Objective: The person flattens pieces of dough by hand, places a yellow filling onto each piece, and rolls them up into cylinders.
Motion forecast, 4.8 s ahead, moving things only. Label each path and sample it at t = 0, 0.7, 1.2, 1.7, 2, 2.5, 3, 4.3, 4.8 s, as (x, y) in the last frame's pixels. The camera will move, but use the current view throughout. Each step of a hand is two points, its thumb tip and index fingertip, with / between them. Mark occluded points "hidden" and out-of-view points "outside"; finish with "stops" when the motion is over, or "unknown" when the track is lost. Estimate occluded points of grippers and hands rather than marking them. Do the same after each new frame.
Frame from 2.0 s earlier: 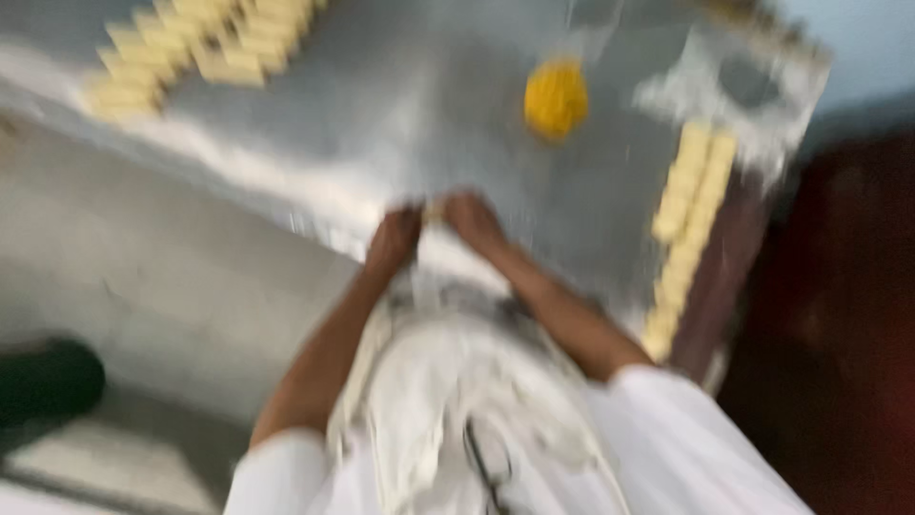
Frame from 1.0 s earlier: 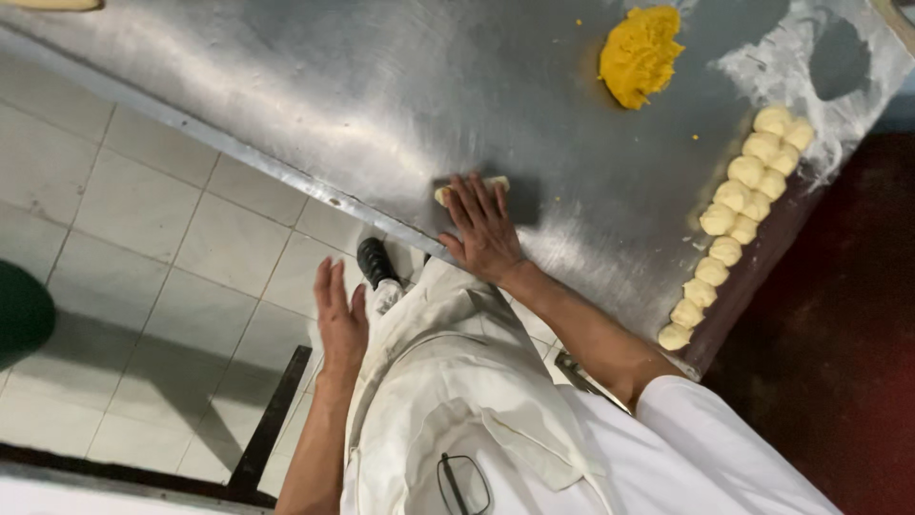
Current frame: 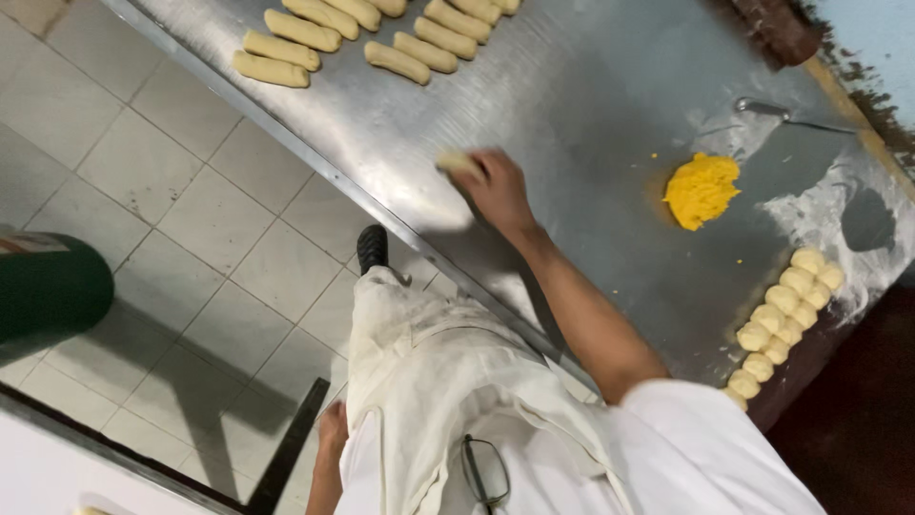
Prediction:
pale dough piece: (459, 164) (398, 78) stops
pale dough piece: (753, 336) (753, 336) (753, 336) (753, 336) (751, 314) (653, 337) (576, 246) (558, 251) (527, 235)
left hand: (347, 395)/(338, 392) (416, 159)/(417, 119) (420, 124)/(414, 101) (382, 235)/(383, 216) (396, 241)/(402, 223) (409, 286)/(402, 266) (395, 312)/(391, 296) (494, 283)/(496, 265) (532, 290)/(540, 263)
right hand: (455, 174)/(464, 157) (549, 281)/(561, 266) (580, 378)/(587, 372) (656, 342)/(677, 345) (673, 297)/(707, 310) (606, 325)/(628, 315) (580, 229)/(600, 213) (549, 179)/(584, 146) (544, 292)/(546, 267)

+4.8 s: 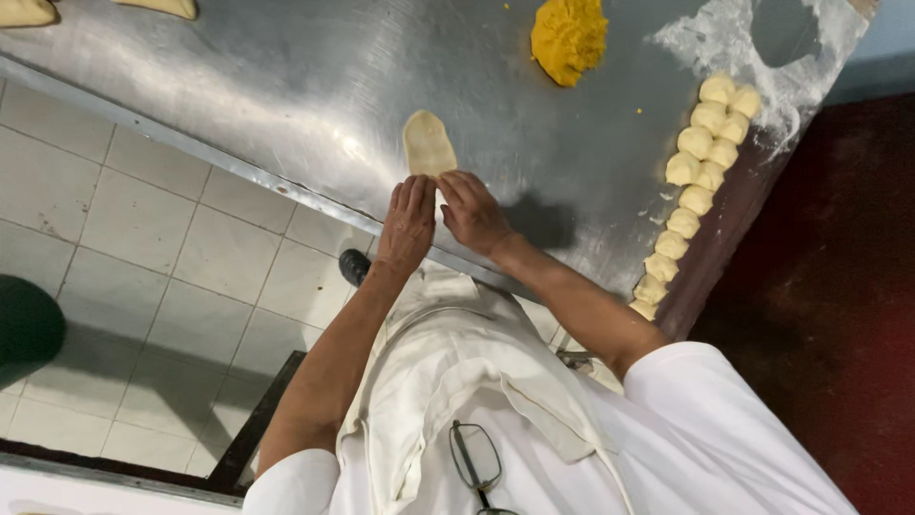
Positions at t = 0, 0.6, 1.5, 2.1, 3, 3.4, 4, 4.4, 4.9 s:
pale dough piece: (429, 150) (423, 144) (405, 165) (405, 165) (405, 165) (405, 165) (405, 165) (405, 165) (493, 164)
small lump of yellow filling: hidden hidden hidden (704, 31) (493, 157) (411, 207) (350, 136) (350, 136) (450, 202)
left hand: (432, 211)/(430, 179) (446, 222)/(447, 193) (369, 283)/(353, 272) (355, 259)/(348, 250) (382, 166)/(379, 145) (455, 172)/(456, 150) (315, 152)/(302, 128) (368, 132)/(365, 107) (488, 164)/(477, 134)
right hand: (446, 210)/(439, 181) (459, 204)/(453, 192) (643, 23)/outside (666, 47)/(654, 44) (368, 166)/(366, 150) (464, 168)/(459, 155) outside outside (484, 163)/(478, 137)

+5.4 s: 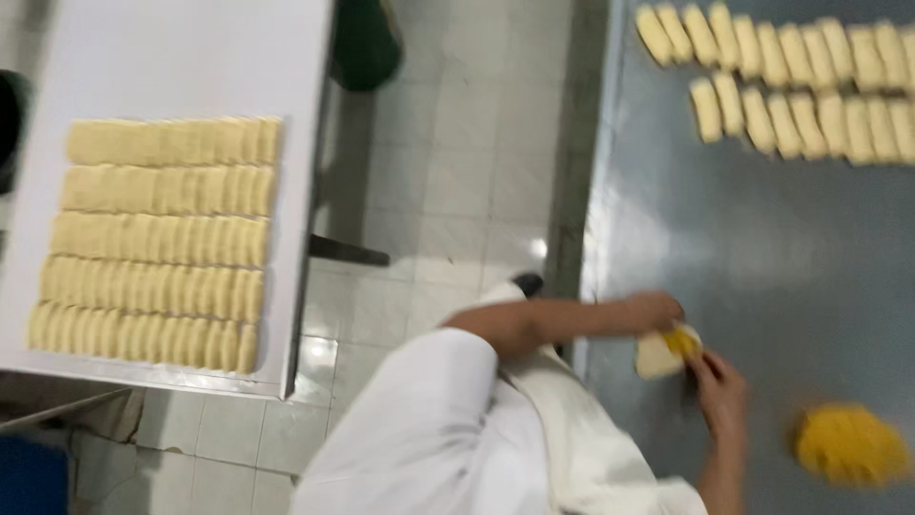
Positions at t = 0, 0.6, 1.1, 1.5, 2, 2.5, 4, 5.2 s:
pale dough piece: (666, 352) (663, 284) (656, 287) (663, 286) (668, 291) (678, 289) (690, 297) (716, 329)
small lump of yellow filling: (682, 342) (784, 273) (785, 273) (772, 286) hidden hidden hidden hidden
left hand: (679, 331)/(691, 319) (692, 273)/(691, 269) (694, 271)/(720, 256) (696, 273)/(710, 260) (688, 284)/(704, 273) (693, 285)/(722, 261) (683, 295)/(712, 278) (679, 318)/(708, 311)
right hand: (691, 354)/(698, 348) (701, 289)/(706, 285) (689, 281)/(715, 264) (692, 284)/(717, 276) (690, 294)/(709, 288) (693, 294)/(716, 278) (684, 300)/(711, 285) (676, 344)/(708, 332)

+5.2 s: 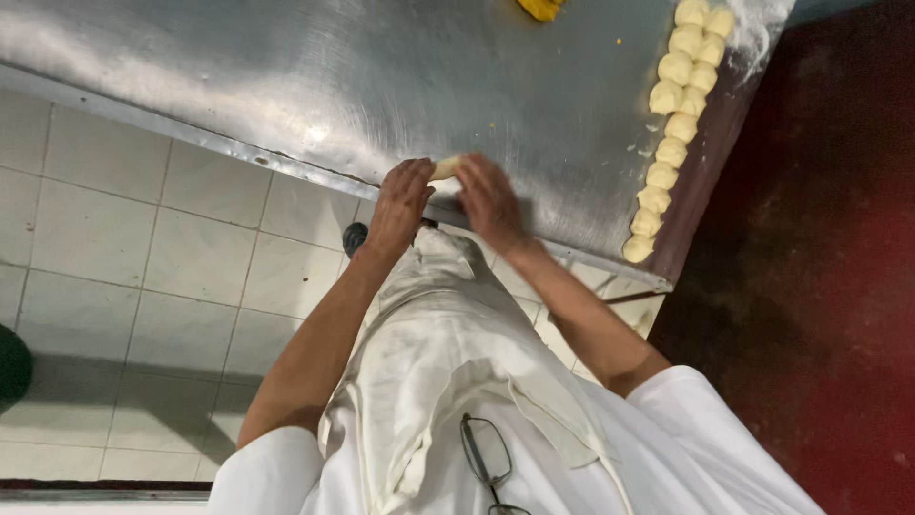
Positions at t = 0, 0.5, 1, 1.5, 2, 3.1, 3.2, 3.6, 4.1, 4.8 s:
pale dough piece: (445, 167) (414, 80) (416, 134) (418, 190) (197, 49) (83, 6) stops
pale dough piece: (665, 97) (665, 97) (665, 97) (665, 97) (665, 97) (648, 137) (637, 139) (632, 164) (432, 107) (445, 112)
left hand: (428, 185)/(428, 159) (349, 210)/(331, 183) (349, 247)/(332, 224) (298, 410)/(298, 412) (186, 339)/(173, 328) (266, 184)/(261, 152) (284, 207)/(268, 183) (278, 223)/(255, 207) (275, 202)/(258, 184) (247, 254)/(229, 245)
right hand: (454, 192)/(450, 163) (400, 17)/outside (397, 133)/(407, 75) (398, 208)/(402, 188) (153, 86)/(144, 33) (615, 136)/(666, 134) (619, 131)/(663, 132) (620, 167)/(645, 163) (422, 124)/(443, 86) (406, 39)/outside

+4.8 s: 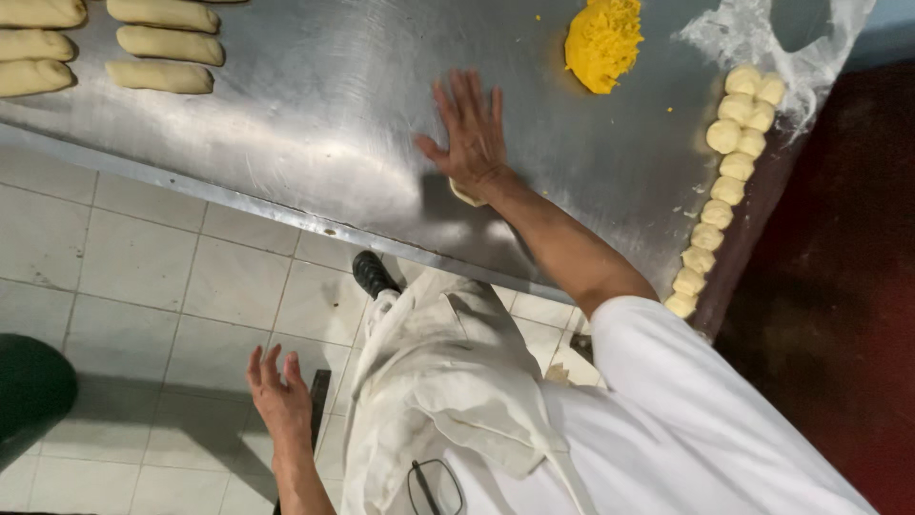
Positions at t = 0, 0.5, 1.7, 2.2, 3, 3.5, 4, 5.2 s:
pale dough piece: (465, 189) (457, 203) (435, 207) (449, 224) (449, 224) (449, 224) (432, 232) (468, 220)
small lump of yellow filling: hidden hidden hidden hidden (630, 100) (451, 209) (431, 214) (464, 202)
left hand: (291, 351)/(277, 341) (417, 276)/(412, 255) (448, 280)/(452, 258) (407, 298)/(395, 280) (394, 285)/(390, 269) (410, 263)/(401, 243) (420, 236)/(416, 221) (381, 311)/(370, 291)
right hand: (417, 135)/(437, 74) (392, 143)/(413, 75) (561, 150)/(563, 148) (620, 78)/(613, 37) (668, 100)/(655, 94) (458, 227)/(460, 205) (442, 228)/(434, 211) (621, 128)/(619, 132)

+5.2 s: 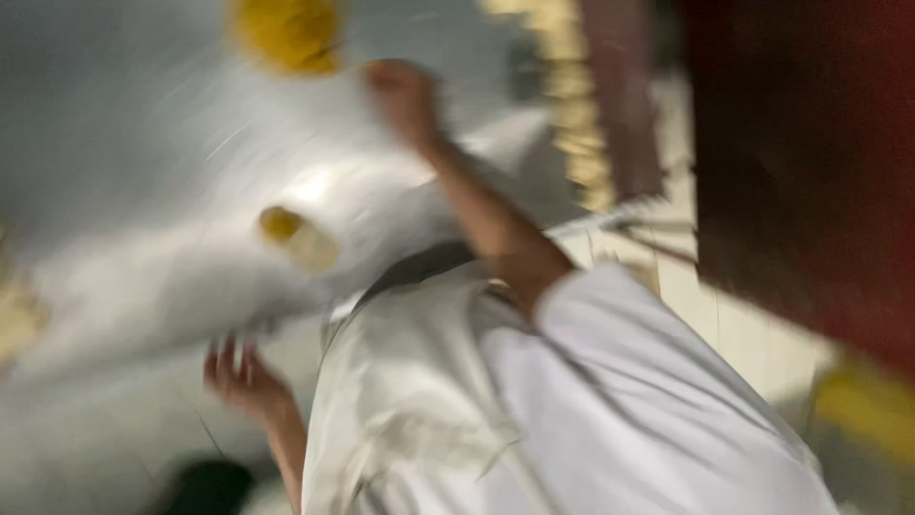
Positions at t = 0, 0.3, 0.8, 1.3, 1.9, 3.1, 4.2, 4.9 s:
pale dough piece: (299, 239) (299, 239) (299, 254) (321, 251) (309, 256) (307, 247) (305, 236) (328, 240)
small lump of yellow filling: (280, 223) (280, 223) (286, 239) (305, 236) (293, 243) (300, 242) hidden hidden
left hand: (219, 369)/(210, 352) (251, 296)/(234, 279) (245, 278)/(228, 265) (280, 275)/(261, 266) (248, 297)/(248, 293) (266, 275)/(235, 261) (272, 265)/(250, 252) (295, 276)/(272, 257)
right hand: (359, 83)/(364, 87) (306, 231)/(302, 223) (265, 225)/(259, 214) (283, 264)/(270, 243) (292, 256)/(292, 244) (281, 259)/(259, 245) (283, 260)/(269, 238) (304, 265)/(286, 250)

